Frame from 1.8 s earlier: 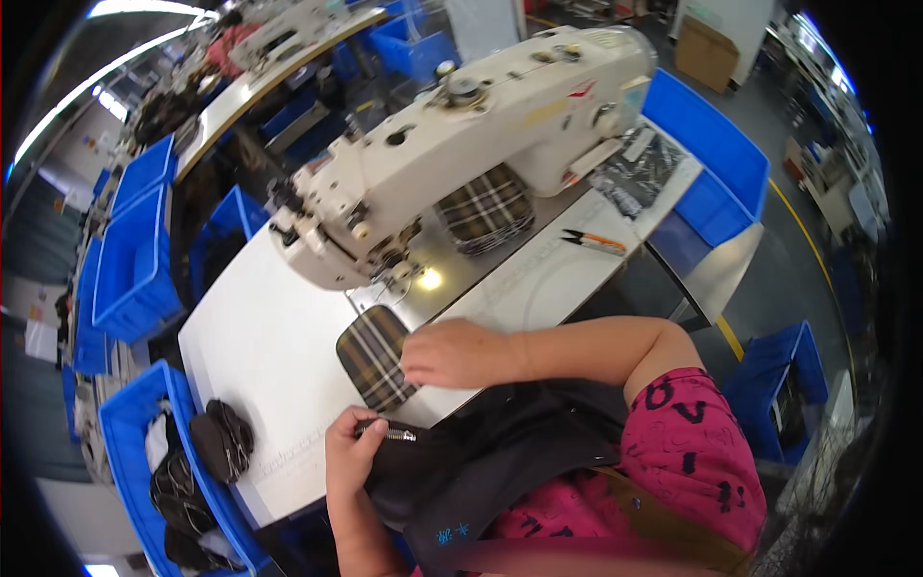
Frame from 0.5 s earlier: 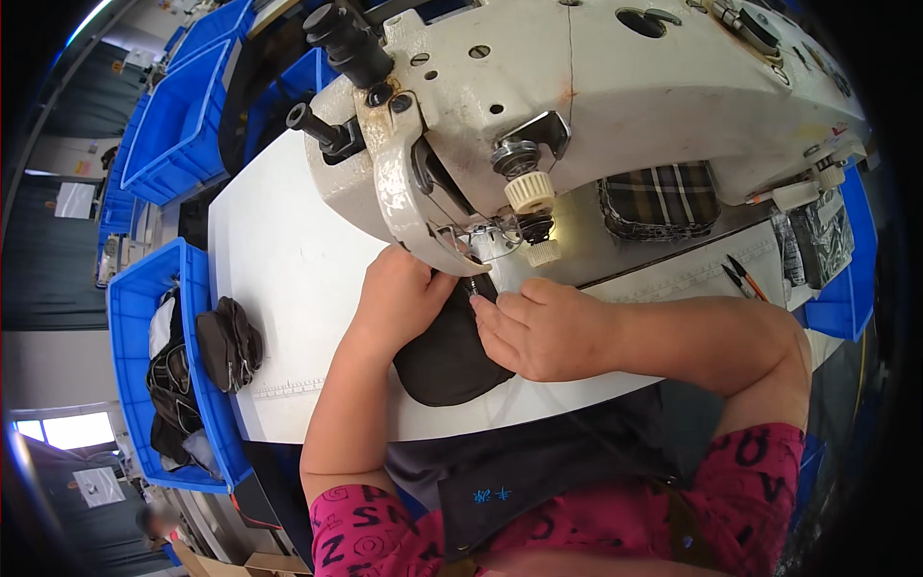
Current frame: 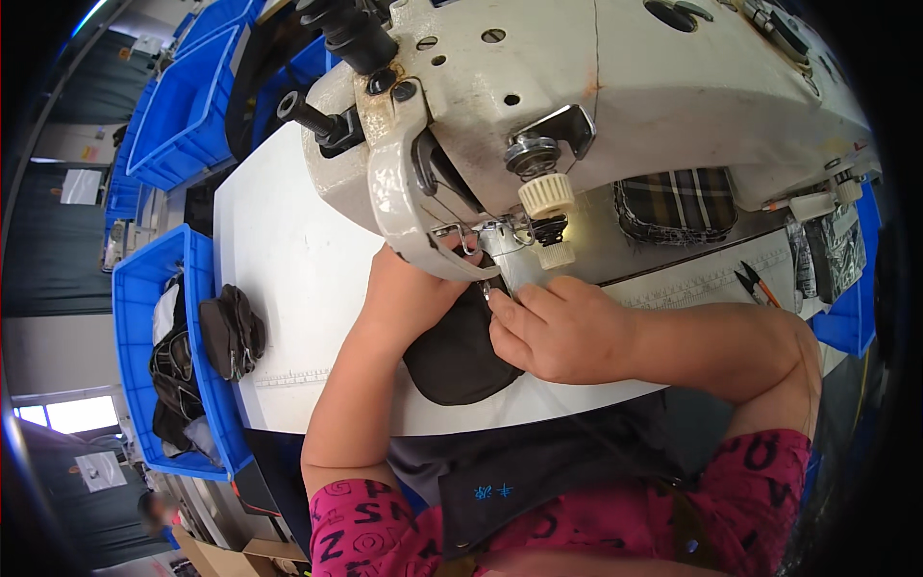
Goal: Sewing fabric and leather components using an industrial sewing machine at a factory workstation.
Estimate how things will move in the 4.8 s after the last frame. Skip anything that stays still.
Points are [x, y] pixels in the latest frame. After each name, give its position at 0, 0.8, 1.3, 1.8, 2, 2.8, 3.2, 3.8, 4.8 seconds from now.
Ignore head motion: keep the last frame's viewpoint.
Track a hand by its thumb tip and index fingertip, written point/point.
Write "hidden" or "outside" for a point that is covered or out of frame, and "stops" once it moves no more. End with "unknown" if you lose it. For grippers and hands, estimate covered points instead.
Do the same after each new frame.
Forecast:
black zippered fabric pouch piece: [459, 351] [468, 346] [457, 312] [460, 286] [460, 283] [428, 243] [410, 238] [403, 237] [427, 210]
left hand: [474, 259]/[464, 243] [473, 256]/[456, 244] [464, 226]/[469, 189] [482, 199]/[490, 163] [469, 191]/[470, 156] [495, 303]/[509, 255] [496, 282]/[504, 238] [495, 273]/[506, 241] [479, 246]/[476, 228]
right hand: [527, 337]/[511, 321] [534, 334]/[519, 310] [539, 300]/[521, 278] [527, 286]/[548, 284] [528, 284]/[538, 273] [535, 316]/[533, 294] [535, 316]/[521, 284] [525, 319]/[519, 289] [520, 240]/[513, 226]

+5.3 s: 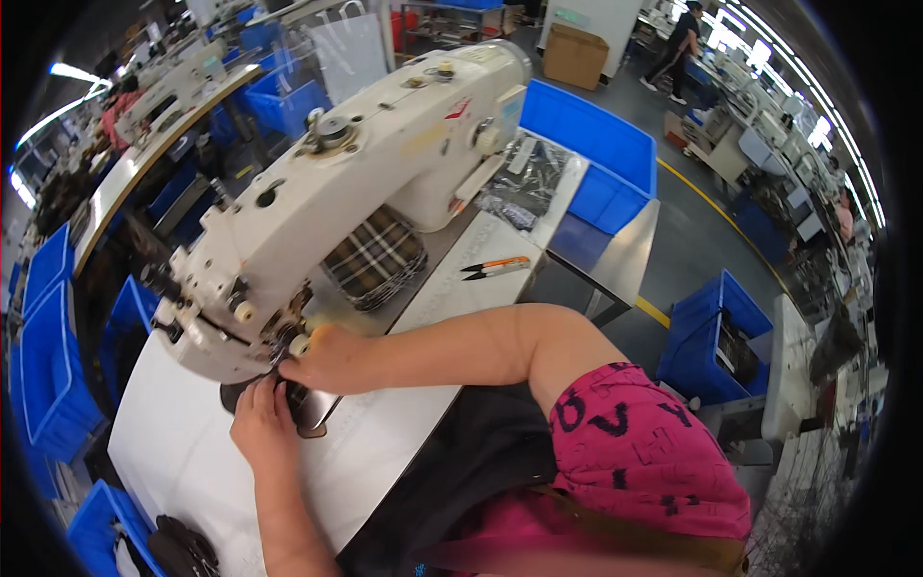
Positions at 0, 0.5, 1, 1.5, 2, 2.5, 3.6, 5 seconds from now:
black zippered fabric pouch piece: [252, 389] [286, 405] [262, 397] [253, 392] [240, 390] [239, 396] [239, 416] [231, 409]
left hand: [278, 386]/[272, 380] [262, 401]/[259, 377] [275, 393]/[267, 377] [284, 392]/[274, 377] [284, 390]/[283, 376] [291, 390]/[291, 380] [301, 397]/[300, 381] [294, 386]/[285, 390]
right hand: [306, 371]/[305, 364] [295, 383]/[292, 378] [302, 387]/[302, 380] [293, 381]/[287, 374] [312, 368]/[288, 361] [339, 376]/[310, 378] [346, 390]/[341, 390] [346, 382]/[308, 384]

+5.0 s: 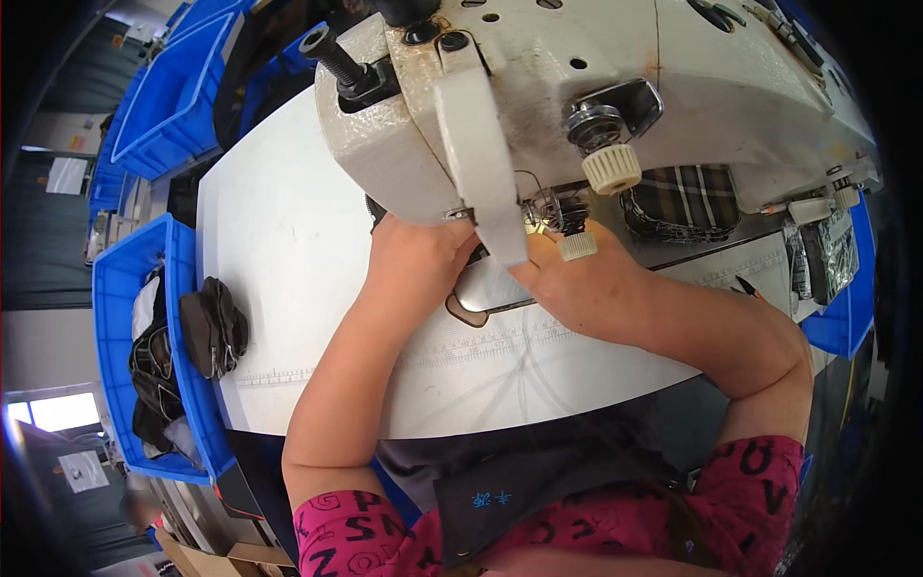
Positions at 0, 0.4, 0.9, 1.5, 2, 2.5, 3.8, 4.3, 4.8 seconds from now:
black zippered fabric pouch piece: [379, 213] [385, 205] [384, 219] [392, 237] [392, 247] [423, 263] [392, 251] [386, 237] [384, 246]
left hand: [479, 235]/[464, 232] [484, 236]/[478, 223] [485, 233]/[475, 223] [490, 243]/[483, 229] [490, 238]/[484, 228] [469, 320]/[485, 238] [474, 281]/[502, 245] [469, 273]/[501, 227] [491, 279]/[496, 251]
right hand: [542, 274]/[498, 246] [543, 279]/[500, 247] [552, 270]/[509, 238] [548, 279]/[507, 258] [549, 280]/[521, 260] [545, 285]/[522, 270] [526, 323]/[513, 298] [535, 304]/[517, 277] [545, 320]/[529, 284]

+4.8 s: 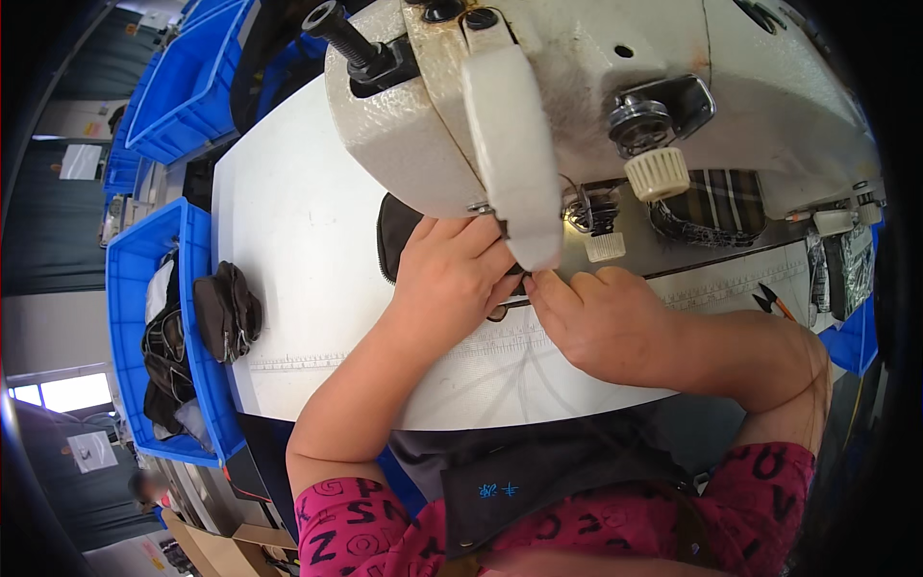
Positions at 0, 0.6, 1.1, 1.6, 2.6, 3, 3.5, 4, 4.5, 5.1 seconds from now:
black zippered fabric pouch piece: [402, 234] [404, 237] [402, 223] [402, 214] [399, 221] [402, 219] [419, 200] [427, 193] [431, 195] [417, 207]
left hand: [511, 272]/[518, 243] [506, 279]/[522, 248] [505, 261]/[524, 217] [498, 254]/[518, 220] [497, 254]/[509, 233] [506, 237]/[511, 218] [507, 223]/[499, 204] [510, 219]/[499, 206] [497, 227]/[503, 206] [506, 222]/[499, 198]
right hand: [564, 316]/[549, 279] [563, 315]/[560, 294] [556, 294]/[548, 268] [560, 297]/[538, 266] [556, 308]/[538, 279] [556, 292]/[535, 262] [552, 242]/[544, 227] [546, 221]/[543, 217] [546, 220]/[519, 183] [543, 221]/[534, 210]

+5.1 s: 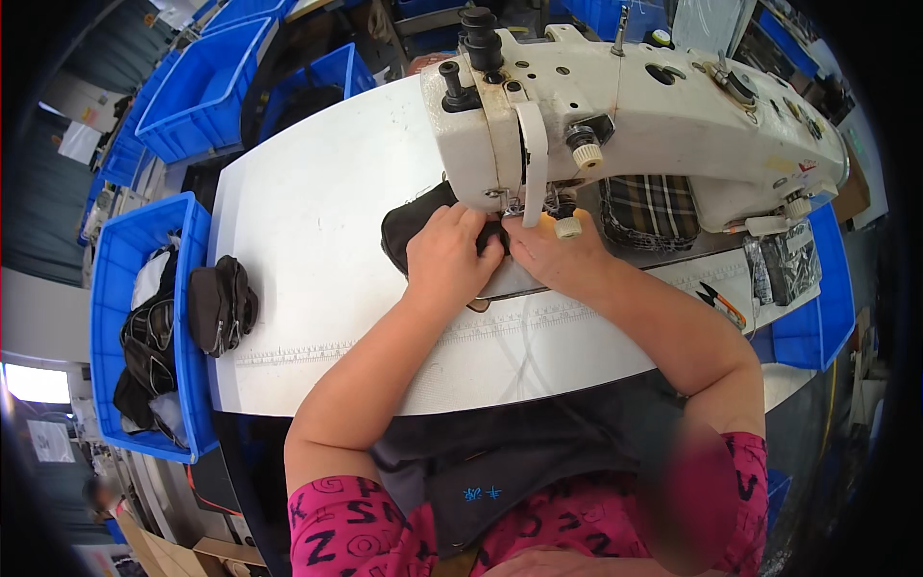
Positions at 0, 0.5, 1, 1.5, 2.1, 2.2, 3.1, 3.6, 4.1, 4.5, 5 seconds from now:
black zippered fabric pouch piece: [418, 221] [420, 216] [423, 208] [406, 216] [404, 226] [401, 224] [405, 229] [407, 230] [403, 231] [404, 240] [423, 245]
left hand: [490, 238]/[486, 217] [489, 241]/[493, 219] [490, 239]/[497, 223] [483, 242]/[488, 230] [485, 251]/[493, 238] [484, 251]/[495, 238] [486, 244]/[488, 232] [496, 245]/[489, 233] [498, 245]/[486, 237] [493, 243]/[478, 232] [482, 286]/[507, 238]
right hand: [520, 240]/[513, 230] [522, 231]/[498, 202] [520, 240]/[504, 225] [527, 284]/[516, 255] [527, 290]/[524, 280] [525, 288]/[521, 277] [534, 283]/[511, 259] [528, 288]/[518, 273] [528, 291]/[518, 279] [529, 285]/[516, 267] [531, 290]/[522, 274]

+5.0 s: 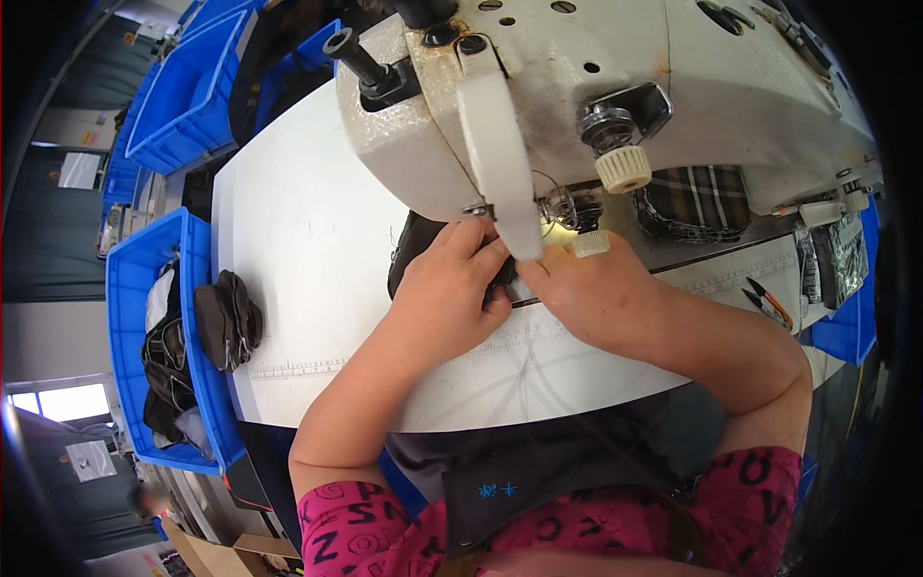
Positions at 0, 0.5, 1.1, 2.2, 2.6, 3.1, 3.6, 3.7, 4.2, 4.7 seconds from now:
black zippered fabric pouch piece: [421, 245] [436, 241] [445, 241] [443, 241] [442, 248] [439, 242] [445, 240] [440, 235] [436, 241] [434, 240]
plaid fabric panel: hidden hidden [495, 291] [499, 325] [504, 326] hidden hidden hidden [508, 299] [508, 302]
left hand: [494, 287]/[519, 229] [509, 288]/[523, 228] [470, 294]/[496, 234] [494, 285]/[517, 245] [491, 286]/[518, 243] [503, 282]/[517, 244] [510, 282]/[522, 242] [510, 274]/[520, 236] [496, 284]/[509, 248] [501, 276]/[512, 252]
right hand: [551, 288]/[540, 270] [562, 277]/[550, 262] [539, 323]/[517, 288] [532, 319]/[530, 298] [543, 319]/[539, 295] [541, 327]/[536, 302] [543, 326]/[538, 301] [544, 320]/[539, 297] [553, 321]/[537, 282] [553, 322]/[537, 284]

